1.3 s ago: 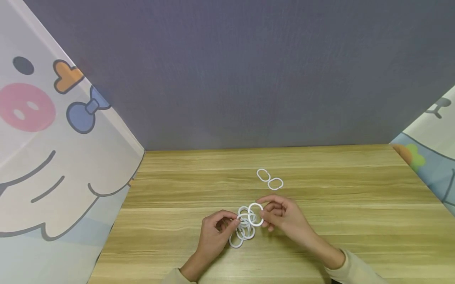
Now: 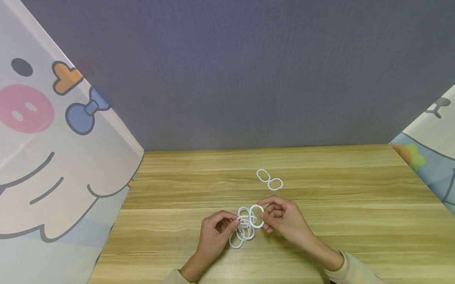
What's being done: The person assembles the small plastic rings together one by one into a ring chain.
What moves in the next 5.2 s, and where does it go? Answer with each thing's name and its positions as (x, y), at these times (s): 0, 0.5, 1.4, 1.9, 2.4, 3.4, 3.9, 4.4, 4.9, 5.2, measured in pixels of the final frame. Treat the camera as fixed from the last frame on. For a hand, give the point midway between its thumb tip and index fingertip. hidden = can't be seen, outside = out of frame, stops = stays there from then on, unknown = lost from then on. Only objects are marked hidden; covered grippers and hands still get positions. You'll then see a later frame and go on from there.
white plastic ring: (257, 216) (261, 213) (263, 211) (264, 212) (260, 211) (250, 224) stops
right hand: (259, 216) (263, 211) (266, 210) (266, 210) (266, 213) (255, 228) (254, 230) (258, 218) (269, 200) (273, 194)

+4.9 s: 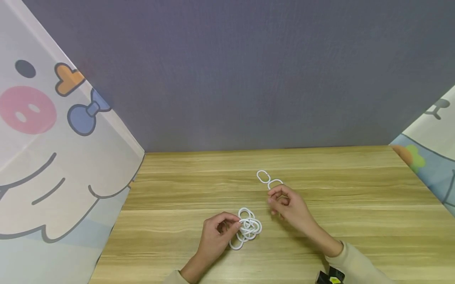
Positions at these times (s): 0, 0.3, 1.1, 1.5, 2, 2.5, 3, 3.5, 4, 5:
white plastic ring: (275, 185) (275, 185) (275, 186) (275, 186) (276, 188) (278, 189) (279, 189) (280, 190) (276, 190) (267, 205)
right hand: (269, 201) (273, 195) (277, 188) (276, 188) (277, 191) (279, 192) (280, 189) (283, 188) (283, 192) (270, 204)

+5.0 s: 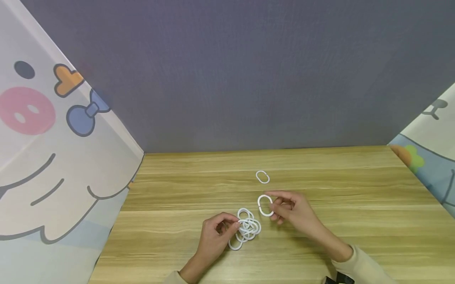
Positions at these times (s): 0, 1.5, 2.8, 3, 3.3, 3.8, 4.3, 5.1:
white plastic ring: (266, 205) (255, 220) (262, 214) (262, 216) (262, 215) (260, 214) (254, 222) (248, 225)
right hand: (269, 204) (257, 221) (265, 214) (263, 212) (265, 214) (266, 216) (260, 224) (255, 233)

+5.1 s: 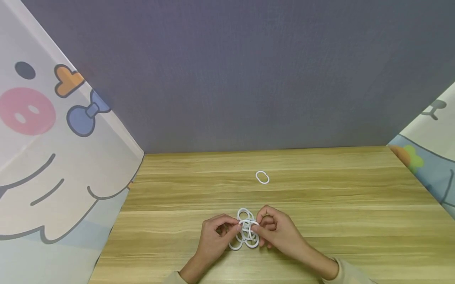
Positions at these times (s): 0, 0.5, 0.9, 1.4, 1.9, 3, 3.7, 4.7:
white plastic ring: (262, 177) (262, 177) (262, 177) (262, 177) (262, 177) (261, 178) (265, 187) (268, 199)
right hand: (254, 233) (257, 227) (262, 214) (268, 197) (268, 187) (266, 183) (271, 188) (269, 194)

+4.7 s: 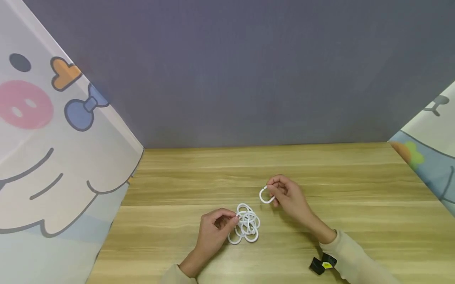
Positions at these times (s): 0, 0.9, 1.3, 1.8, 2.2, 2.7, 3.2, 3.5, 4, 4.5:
white plastic ring chain: (245, 224) (245, 225) (245, 225) (246, 224) (249, 224) (249, 226) (246, 217) (249, 212) (252, 196) (251, 189)
white plastic ring: (246, 217) (246, 218) (246, 218) (249, 220) (264, 218) (269, 215) (274, 209) (282, 201) (295, 186) (302, 180)
white plastic ring: (267, 195) (254, 216) (255, 218) (261, 211) (269, 207) (276, 206) (284, 202) (294, 194) (310, 182) (318, 177)
left hand: (238, 223) (238, 223) (238, 224) (239, 223) (231, 227) (225, 242) (214, 227) (206, 214) (189, 193) (175, 185)
right hand: (269, 190) (249, 211) (249, 213) (258, 205) (268, 202) (276, 200) (286, 197) (298, 189) (318, 179) (328, 174)

